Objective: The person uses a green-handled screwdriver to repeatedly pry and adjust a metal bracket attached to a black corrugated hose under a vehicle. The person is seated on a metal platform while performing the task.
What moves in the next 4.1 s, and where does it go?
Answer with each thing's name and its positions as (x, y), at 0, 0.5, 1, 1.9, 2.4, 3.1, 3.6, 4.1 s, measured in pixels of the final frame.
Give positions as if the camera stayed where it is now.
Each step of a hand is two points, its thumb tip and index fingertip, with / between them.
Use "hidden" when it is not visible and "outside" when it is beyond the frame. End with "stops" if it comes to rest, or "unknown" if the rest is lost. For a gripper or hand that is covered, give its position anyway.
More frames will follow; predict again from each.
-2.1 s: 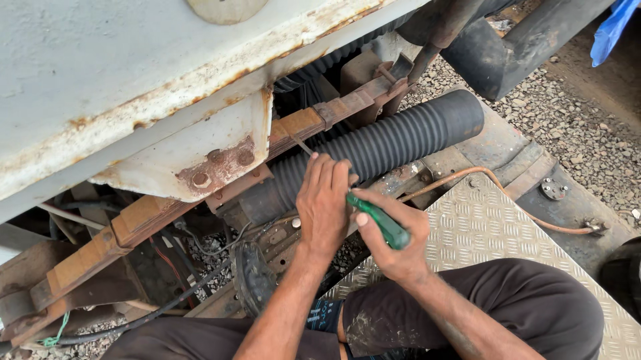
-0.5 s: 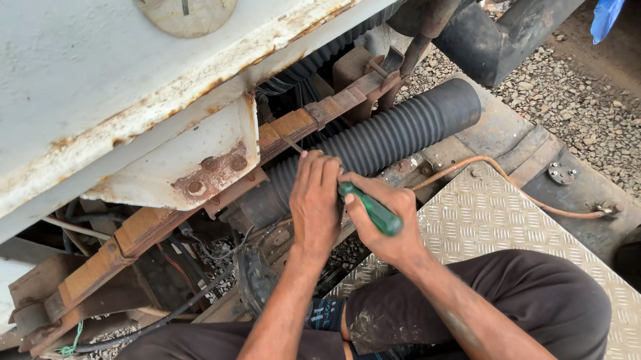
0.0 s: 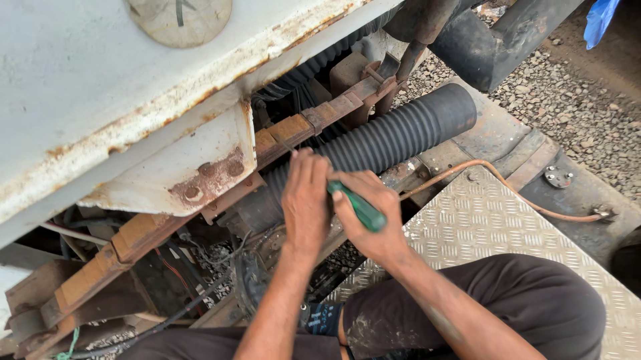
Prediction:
left hand: (328, 174)/(324, 166) (325, 169)/(322, 161) (329, 176)/(325, 168) (329, 175)/(326, 170) (331, 171)/(329, 165) (334, 172)/(331, 165) (338, 182)/(335, 167) (339, 181)/(337, 167)

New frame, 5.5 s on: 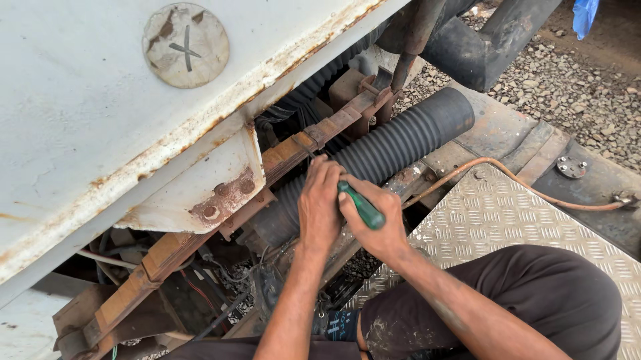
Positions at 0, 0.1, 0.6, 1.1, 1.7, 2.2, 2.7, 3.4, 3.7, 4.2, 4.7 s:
green-handled screwdriver: (346, 189) (355, 197) (352, 188) (358, 199) (363, 198) (348, 179) (345, 181) (353, 186) (353, 189) (353, 185) (356, 177)
left hand: (342, 181)/(341, 169) (345, 186)/(343, 174) (343, 185)/(344, 171) (349, 190)/(351, 177) (354, 194)/(356, 176) (338, 177)/(342, 154) (343, 176)/(341, 159) (345, 183)/(344, 168) (347, 186)/(347, 172) (345, 181)/(346, 163) (345, 178)/(349, 163)
right hand: (346, 197)/(344, 177) (350, 197)/(348, 178) (351, 196)/(350, 178) (356, 203)/(356, 183) (364, 203)/(363, 186) (350, 184)/(345, 167) (346, 189)/(342, 169) (351, 194)/(347, 174) (353, 198)/(349, 176) (351, 190)/(348, 169) (356, 186)/(353, 169)

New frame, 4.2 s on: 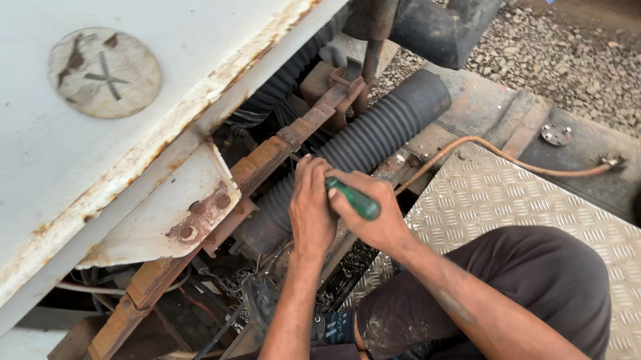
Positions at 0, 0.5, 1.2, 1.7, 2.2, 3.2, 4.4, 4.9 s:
green-handled screwdriver: (335, 184) (337, 176) (347, 183) (348, 183) (356, 188) (350, 177) (350, 174) (344, 169)
left hand: (327, 180)/(325, 163) (327, 176)/(328, 161) (335, 181)/(335, 167) (337, 182)/(336, 164) (340, 192)/(344, 166) (333, 184)/(336, 156) (335, 195)/(333, 155) (329, 190)/(322, 150)
right hand: (331, 191)/(327, 169) (337, 185)/(333, 167) (345, 191)/(339, 176) (353, 183)/(341, 174) (362, 190)/(350, 178) (359, 174)/(344, 169) (357, 174)/(345, 166) (346, 174)/(338, 161)

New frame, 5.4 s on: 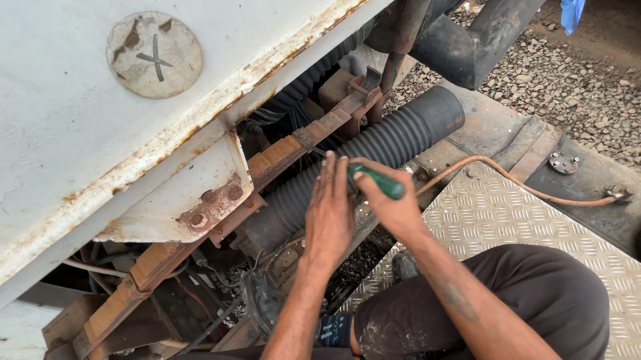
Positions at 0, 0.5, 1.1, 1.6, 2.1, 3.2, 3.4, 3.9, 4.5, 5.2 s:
green-handled screwdriver: (358, 170) (364, 172) (342, 169) (349, 175) (360, 184) (354, 184) (351, 177) (353, 177) (354, 173) (359, 174)
right hand: (359, 174)/(350, 160) (363, 176)/(354, 163) (343, 176)/(337, 159) (350, 179)/(344, 166) (364, 187)/(356, 174) (357, 188)/(351, 174) (351, 182)/(343, 168) (354, 183)/(348, 169) (351, 179)/(344, 163) (359, 179)/(353, 164)

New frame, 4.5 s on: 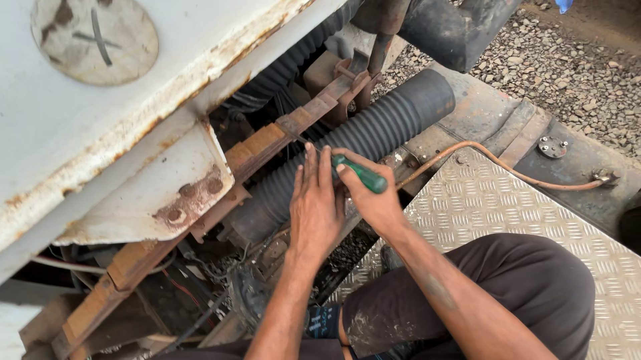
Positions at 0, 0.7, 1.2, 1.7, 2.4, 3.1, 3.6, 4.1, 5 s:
green-handled screwdriver: (342, 162) (347, 163) (367, 171) (359, 168) (356, 173) (358, 164) (369, 169) (368, 167) (361, 160)
left hand: (336, 187)/(320, 147) (341, 190)/(327, 148) (355, 191)/(348, 155) (341, 179)/(334, 147) (334, 175)/(329, 147) (332, 166)/(332, 143) (341, 176)/(344, 149) (350, 174)/(344, 148) (338, 183)/(336, 143)
right hand: (339, 169)/(331, 152) (347, 168)/(341, 152) (374, 171)/(363, 161) (363, 172)/(353, 159) (353, 177)/(347, 163) (359, 167)/(350, 154) (376, 172)/(365, 159) (375, 170)/(364, 158) (368, 161)/(357, 150)

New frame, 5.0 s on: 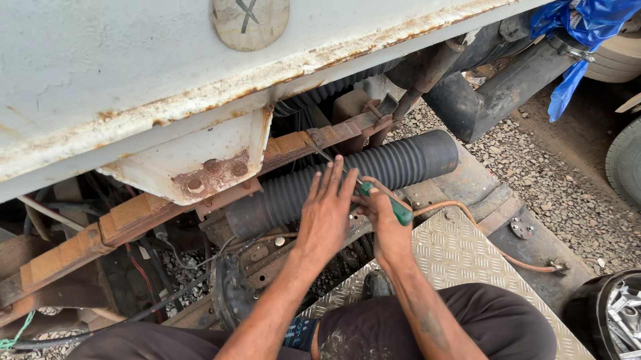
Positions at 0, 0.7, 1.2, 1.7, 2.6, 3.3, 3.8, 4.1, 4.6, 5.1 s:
green-handled screwdriver: (367, 189) (351, 184) (356, 186) (365, 196) (364, 204) (354, 208) (352, 209) (351, 205) (335, 199) (329, 198)
left hand: (338, 204)/(350, 167) (329, 198)/(336, 161) (331, 199)/(341, 163) (339, 208)/(349, 172) (341, 214)/(347, 185) (335, 206)/(338, 184) (332, 203)/(335, 185) (330, 197)/(333, 179) (318, 193)/(320, 171) (317, 196)/(320, 173)
right hand: (373, 191)/(364, 180) (350, 191)/(345, 176) (355, 190)/(353, 174) (366, 200)/(362, 186) (366, 207)/(359, 194) (356, 215)/(350, 198) (352, 217)/(348, 198) (352, 210)/(346, 194) (333, 206)/(328, 189) (327, 209)/(326, 190)

